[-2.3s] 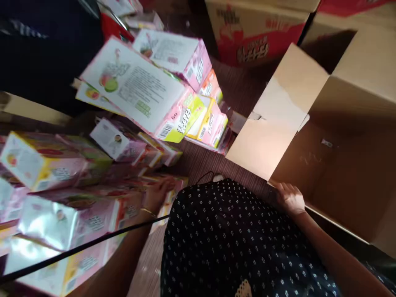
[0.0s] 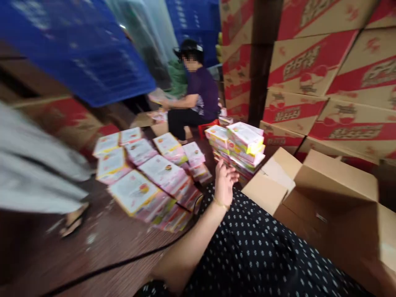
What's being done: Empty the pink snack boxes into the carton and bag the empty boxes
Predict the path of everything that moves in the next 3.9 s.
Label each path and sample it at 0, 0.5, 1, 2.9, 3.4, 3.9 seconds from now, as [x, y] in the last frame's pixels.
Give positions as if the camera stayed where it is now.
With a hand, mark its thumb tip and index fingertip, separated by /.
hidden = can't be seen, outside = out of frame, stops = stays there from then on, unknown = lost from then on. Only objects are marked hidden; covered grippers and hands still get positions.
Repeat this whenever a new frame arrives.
pink and green snack box: [246, 136] [275, 163] [326, 209] [348, 228] [347, 216] [345, 220]

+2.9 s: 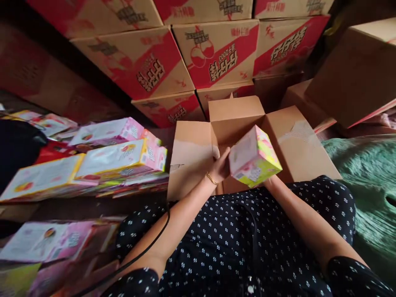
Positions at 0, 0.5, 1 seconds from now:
pink and green snack box: [255, 157] [250, 149] [252, 151]

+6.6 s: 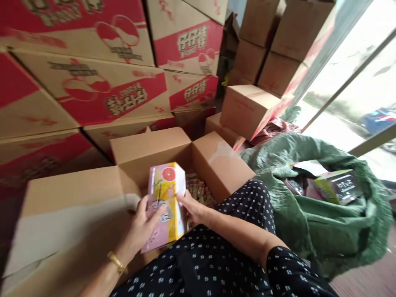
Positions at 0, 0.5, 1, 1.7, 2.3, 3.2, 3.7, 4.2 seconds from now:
pink and yellow snack box: [165, 206] [169, 203] [173, 201] [167, 193] [182, 185] [159, 166] [154, 173] [175, 170]

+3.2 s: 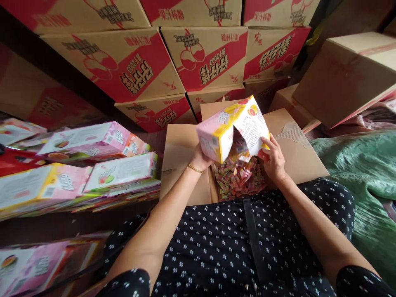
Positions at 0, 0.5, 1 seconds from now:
pink and yellow snack box: [233, 132] [228, 137] [242, 139]
left hand: [207, 135]/[220, 136] [211, 136]/[220, 137] [218, 141]/[216, 132]

